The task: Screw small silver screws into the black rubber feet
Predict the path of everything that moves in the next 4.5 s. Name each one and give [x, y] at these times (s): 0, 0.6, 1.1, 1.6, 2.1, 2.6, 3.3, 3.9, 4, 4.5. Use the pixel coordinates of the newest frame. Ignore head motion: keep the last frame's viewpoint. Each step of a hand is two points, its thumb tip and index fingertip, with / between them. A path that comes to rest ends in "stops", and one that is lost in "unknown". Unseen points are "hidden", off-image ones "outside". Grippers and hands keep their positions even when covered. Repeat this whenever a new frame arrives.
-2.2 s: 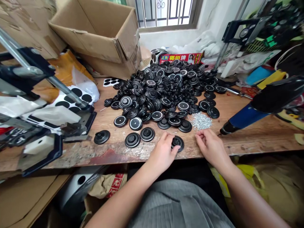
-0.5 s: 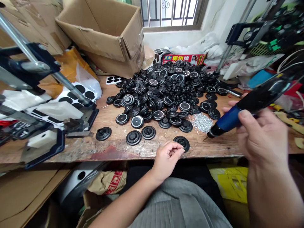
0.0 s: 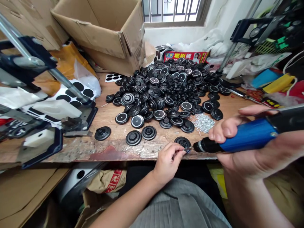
blue and black electric screwdriver: [264, 131] [262, 136] [263, 138] [236, 124] [220, 118] [205, 116] [205, 116] [225, 124] [229, 126] [246, 122]
black round rubber foot: [183, 144] [183, 144] [183, 144] [185, 146] [185, 146] [185, 146] [184, 144] [135, 136] [111, 138] [112, 136]
left hand: [184, 152]/[184, 152] [184, 153]/[185, 152] [185, 155]/[188, 154] [189, 148]/[187, 140] [188, 147]/[187, 141] [187, 145]/[187, 139] [188, 144]/[187, 142] [135, 136]/[136, 131] [111, 135]/[112, 131] [153, 138]/[147, 125]
right hand: outside/[249, 114] outside/[243, 121] unknown

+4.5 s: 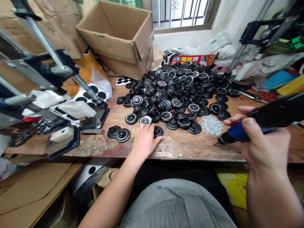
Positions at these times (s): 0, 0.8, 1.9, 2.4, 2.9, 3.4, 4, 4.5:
blue and black electric screwdriver: [254, 122] hidden [276, 111] [283, 123] [303, 123] [298, 123] [256, 113] [232, 112]
black round rubber foot: [158, 132] [198, 141] [203, 141] stops
left hand: [161, 136]/[155, 125] [201, 148]/[201, 134] [204, 141]/[207, 141] [202, 145]/[201, 146] [202, 144]/[202, 146] [205, 147]/[204, 142] [204, 144]/[203, 138] [204, 143]/[204, 136]

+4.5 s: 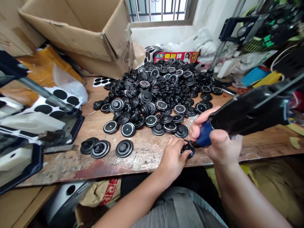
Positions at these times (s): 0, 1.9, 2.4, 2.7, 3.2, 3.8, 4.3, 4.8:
blue and black electric screwdriver: [216, 128] [269, 138] stops
black round rubber foot: [188, 150] [102, 142] [96, 161] stops
black round rubber foot: [124, 148] [124, 148] [127, 150] [148, 155] [150, 158] [152, 155] hidden hidden
black round rubber foot: [170, 127] [170, 127] [173, 132] [171, 157] stops
left hand: [190, 151]/[191, 144] [104, 139]/[100, 130] [129, 156]/[127, 144] [147, 164]/[150, 152] [149, 141]/[152, 135] [160, 159]/[159, 146] [173, 163]/[169, 152] [172, 164]/[168, 151]
right hand: [213, 130]/[201, 121] [210, 139]/[232, 123] [173, 130]/[172, 125] [169, 149]/[168, 148] [160, 114]/[157, 113] [163, 116]/[162, 117] [174, 157]/[171, 158] [176, 155]/[175, 159]

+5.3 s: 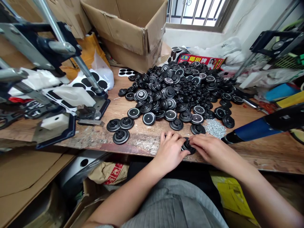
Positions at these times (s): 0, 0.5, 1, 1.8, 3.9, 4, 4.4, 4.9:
blue and black electric screwdriver: [267, 124] [267, 124] [267, 124] [267, 124] [272, 122] [277, 125] outside outside
left hand: [190, 152]/[187, 141] [189, 153]/[186, 141] [189, 153]/[185, 142] [188, 153]/[186, 139] [196, 156]/[198, 141] [202, 155]/[206, 142] [214, 158]/[214, 152] [218, 164]/[216, 162]
right hand: [195, 145]/[190, 147] [193, 146]/[190, 144] [192, 147]/[185, 144] [188, 132]/[186, 127] [287, 123]/[283, 112] unknown

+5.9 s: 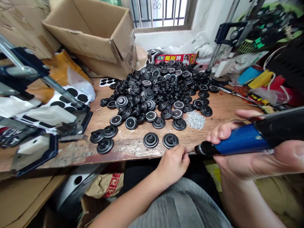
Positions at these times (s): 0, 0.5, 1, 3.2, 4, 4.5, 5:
blue and black electric screwdriver: [259, 136] [250, 137] [232, 124] [209, 115] [186, 109] [180, 111] [174, 114]
left hand: [184, 155]/[187, 158] [183, 155]/[187, 156] [177, 148]/[174, 136] [176, 144]/[175, 137] [176, 141]/[175, 137] [175, 142]/[176, 136] [174, 141]/[175, 139]
right hand: [303, 144]/[240, 113] [286, 149]/[232, 114] [268, 132]/[211, 109] [235, 122]/[194, 104] [199, 108]/[178, 103] [189, 109]/[172, 104] [167, 122]/[166, 109]

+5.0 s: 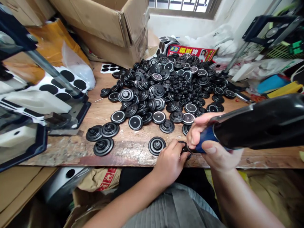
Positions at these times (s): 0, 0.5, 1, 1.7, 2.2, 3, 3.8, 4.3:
blue and black electric screwdriver: [218, 136] [214, 136] [243, 135] [274, 132] [279, 133] [288, 151] [261, 149] [234, 150]
left hand: [187, 153]/[187, 150] [187, 152]/[189, 145] [188, 155]/[187, 148] [167, 155]/[159, 136] [201, 166]/[206, 158] [166, 156]/[169, 155] [158, 152]/[164, 151] [164, 157]/[160, 142]
right hand: [206, 146]/[201, 123] [200, 150]/[193, 132] [222, 137]/[216, 124] [261, 124]/[253, 119] [267, 123]/[256, 118] unknown

